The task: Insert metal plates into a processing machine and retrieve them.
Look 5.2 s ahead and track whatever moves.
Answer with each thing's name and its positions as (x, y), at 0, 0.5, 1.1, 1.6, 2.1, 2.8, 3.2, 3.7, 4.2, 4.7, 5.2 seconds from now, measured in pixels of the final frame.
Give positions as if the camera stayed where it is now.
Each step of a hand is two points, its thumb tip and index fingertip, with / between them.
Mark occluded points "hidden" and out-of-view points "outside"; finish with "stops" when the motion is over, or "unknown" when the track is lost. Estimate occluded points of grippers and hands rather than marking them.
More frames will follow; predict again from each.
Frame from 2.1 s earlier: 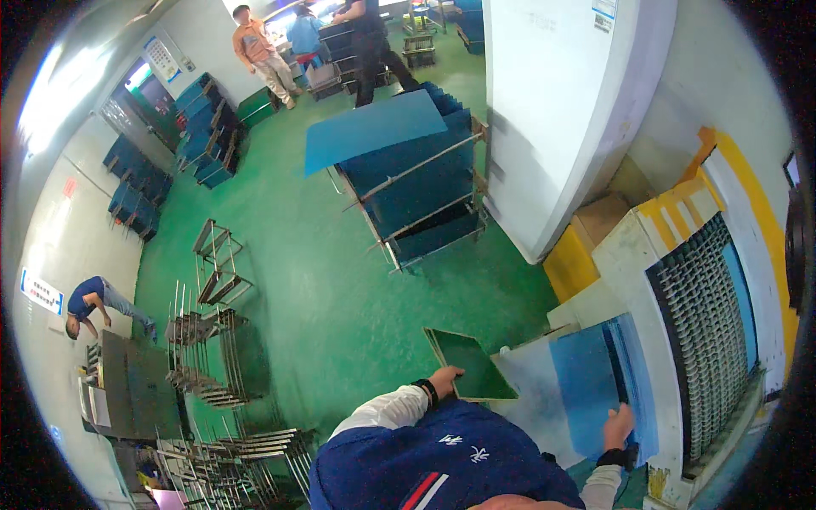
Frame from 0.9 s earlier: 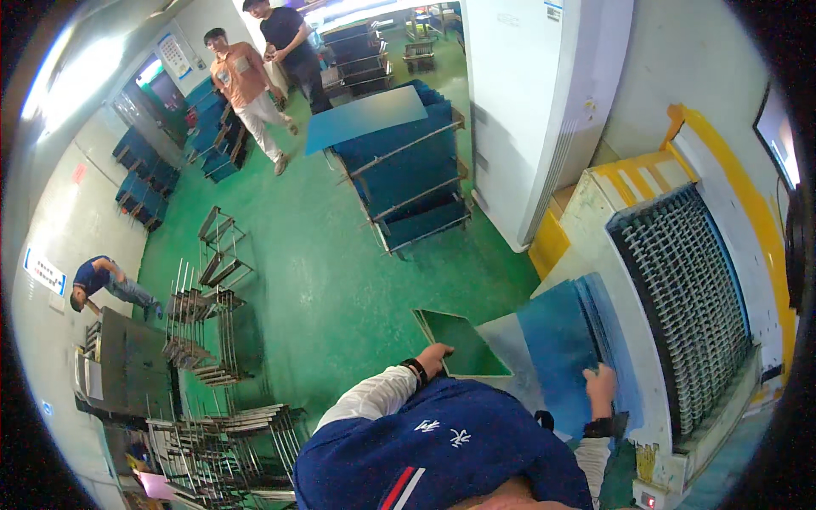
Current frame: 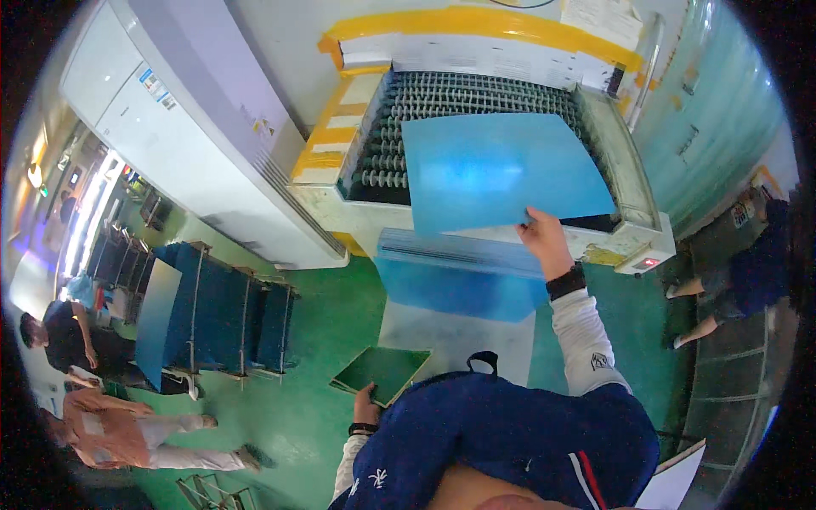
blue metal plate: (502, 168) (484, 128) (469, 125) (466, 120) (467, 121) (435, 126) stops
right hand: (527, 212)/(525, 211) (503, 157)/(497, 161) (485, 166)/(485, 150) (480, 163)/(481, 147) (477, 166)/(479, 148) (459, 254)/(457, 243) (462, 293)/(460, 276) (462, 295)/(460, 278) (463, 289)/(461, 276) (463, 293)/(463, 282) (456, 303)/(456, 296)

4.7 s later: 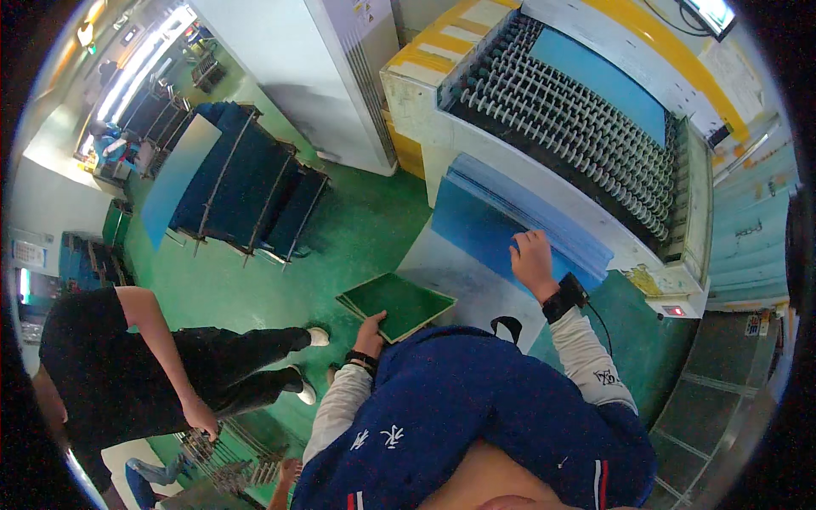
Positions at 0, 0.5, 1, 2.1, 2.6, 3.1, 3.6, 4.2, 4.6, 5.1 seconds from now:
blue metal plate: (501, 240) (495, 251) (483, 253) (575, 133) (597, 132) (586, 116) (589, 118) (591, 110) (603, 114) (615, 103)
left hand: (391, 324)/(389, 315) (386, 324)/(384, 313) (385, 311)/(390, 308) (394, 331)/(388, 312) (380, 319)/(382, 316) (379, 335)/(378, 320) (390, 325)/(384, 313) (386, 319)/(391, 315) (383, 336)/(381, 321) (378, 329)/(383, 307)
right hand: (514, 249)/(518, 239) (502, 256)/(505, 249) (504, 260)/(509, 257) (604, 213)/(610, 200) (605, 173)/(600, 170) (584, 160)/(575, 160) (584, 156)/(586, 143) (585, 147)/(589, 134) (583, 148)/(588, 141) (526, 256)/(529, 238)

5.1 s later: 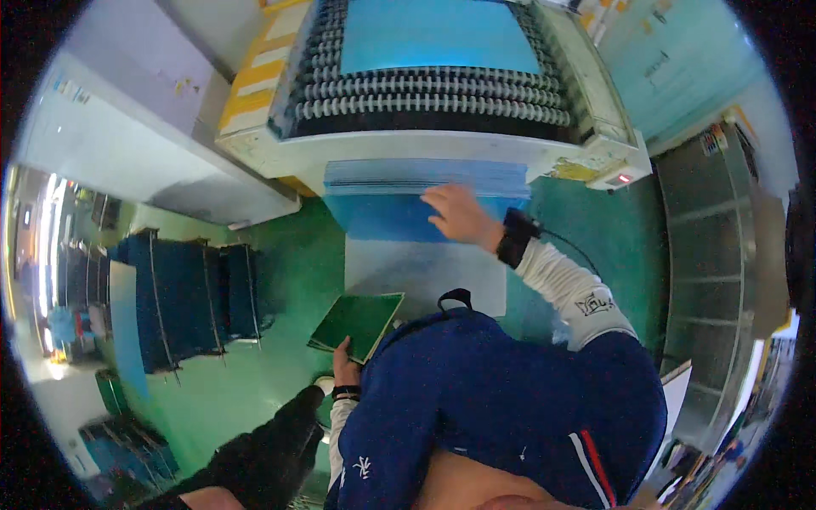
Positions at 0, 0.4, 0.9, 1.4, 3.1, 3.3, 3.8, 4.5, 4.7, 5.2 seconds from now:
bunch of green boards: (357, 324) (356, 311) hidden hidden hidden hidden (350, 295) (345, 313) (348, 312) (348, 320)
blue metal plate: (423, 221) (423, 221) (428, 211) (433, 231) (464, 127) (472, 82) (434, 95) (440, 57) (446, 52) (446, 46)
left hand: (357, 358)/(348, 338) (344, 339)/(339, 326) unknown
right hand: (435, 221)/(428, 204) (426, 224)/(422, 214) (426, 233)/(425, 224) (422, 251)/(420, 235) (504, 198)/(508, 209) (487, 192)/(487, 197) (454, 145)/(454, 142) (453, 94)/(444, 98) (451, 90)/(440, 100) (441, 95)/(447, 75)

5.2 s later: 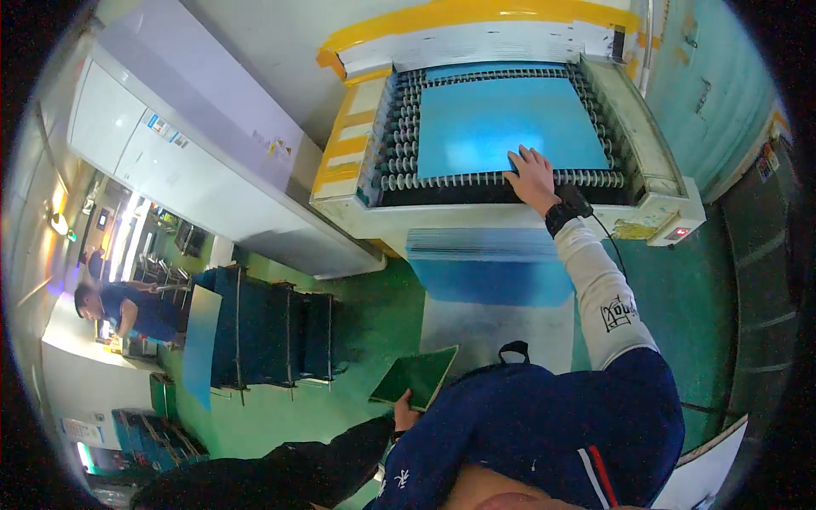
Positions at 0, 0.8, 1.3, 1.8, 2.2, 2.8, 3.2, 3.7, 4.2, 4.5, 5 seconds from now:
blue metal plate: (507, 126) (501, 78) stops
blue metal plate: hidden (491, 279) (491, 279) (491, 291) (474, 313) (464, 254) (512, 189) (512, 176) (509, 165) (515, 157) (526, 154)
left hand: (413, 409)/(409, 390) (419, 407)/(409, 394) (420, 399)/(420, 392) (414, 392)/(422, 388) (414, 392)/(417, 387) (428, 394)/(426, 384) (430, 385)/(428, 377) (419, 388)/(423, 389) (421, 387)/(428, 386) (424, 393)/(423, 388) (422, 393)/(421, 386)
right hand: (509, 173)/(513, 154) (500, 260)/(497, 248) (501, 287)/(496, 271) (499, 289)/(494, 281) (500, 303)/(500, 299) (539, 252)/(544, 252) (568, 243)/(566, 236) (554, 223)/(553, 228) (544, 211)/(539, 217) (541, 206)/(537, 208) (535, 204)/(534, 211)

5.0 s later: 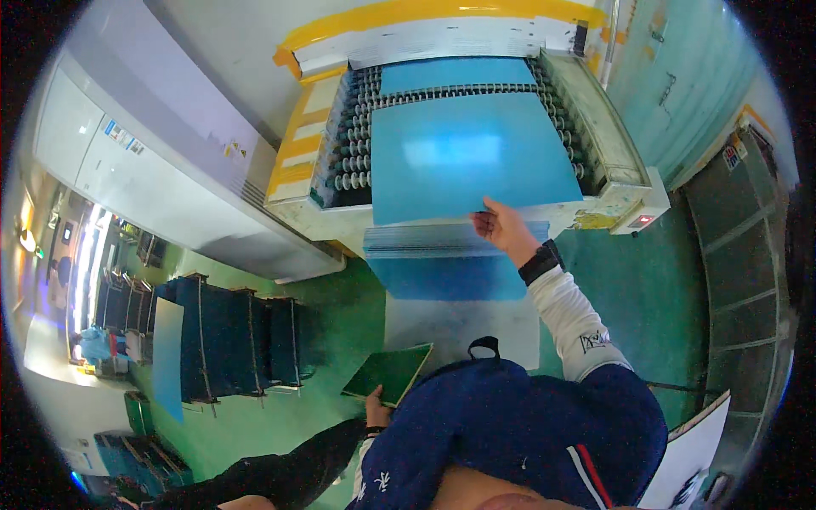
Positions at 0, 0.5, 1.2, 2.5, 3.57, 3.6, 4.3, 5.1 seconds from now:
blue metal plate: (469, 154) (445, 90) stops
right hand: (485, 201)/(485, 208) (481, 211)/(473, 222) (463, 280)/(461, 271) (462, 278)/(457, 266) (468, 283)/(464, 275) (468, 284)/(464, 277) (480, 282)/(480, 273) (537, 268)/(542, 261)

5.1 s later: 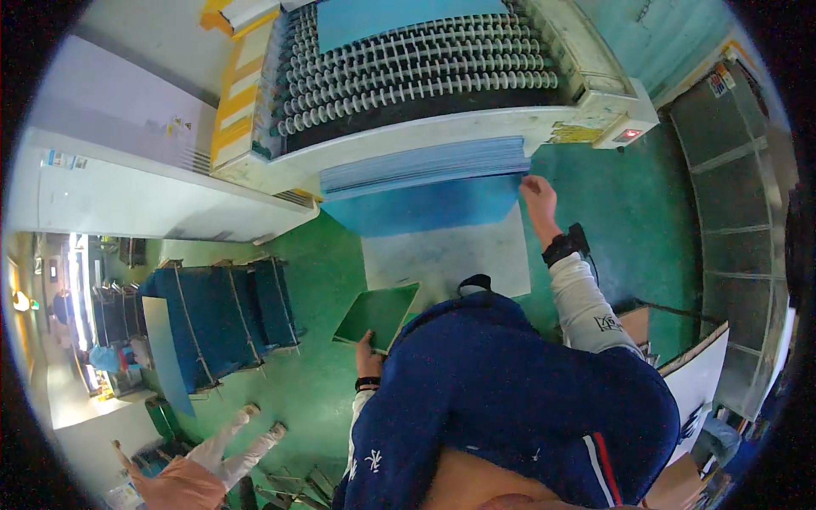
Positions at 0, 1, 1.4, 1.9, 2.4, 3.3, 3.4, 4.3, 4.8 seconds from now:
bunch of green boards: (376, 315) (379, 340) (376, 342) (378, 329) (372, 334) (375, 327) (376, 324) (375, 334) (379, 342)
blue metal plate: (427, 205) (401, 230) (394, 226) (400, 231) (413, 202) (415, 57) (422, 44) (398, 37) (404, 25)
left hand: (373, 337)/(373, 333) (388, 351)/(387, 345) (380, 350)/(382, 344) (386, 336)/(387, 331) (390, 341)/(384, 337) (386, 353)/(377, 341) (385, 352)/(375, 338) (386, 358)/(377, 346) (386, 361)/(379, 354)
right hand: (522, 189)/(526, 181) (351, 201)/(333, 185) (336, 193)/(325, 189) (389, 216)/(388, 209) (446, 163)/(453, 154) (459, 81)/(457, 79) (455, 79)/(454, 76) (395, 85)/(395, 65) (402, 67)/(402, 49)

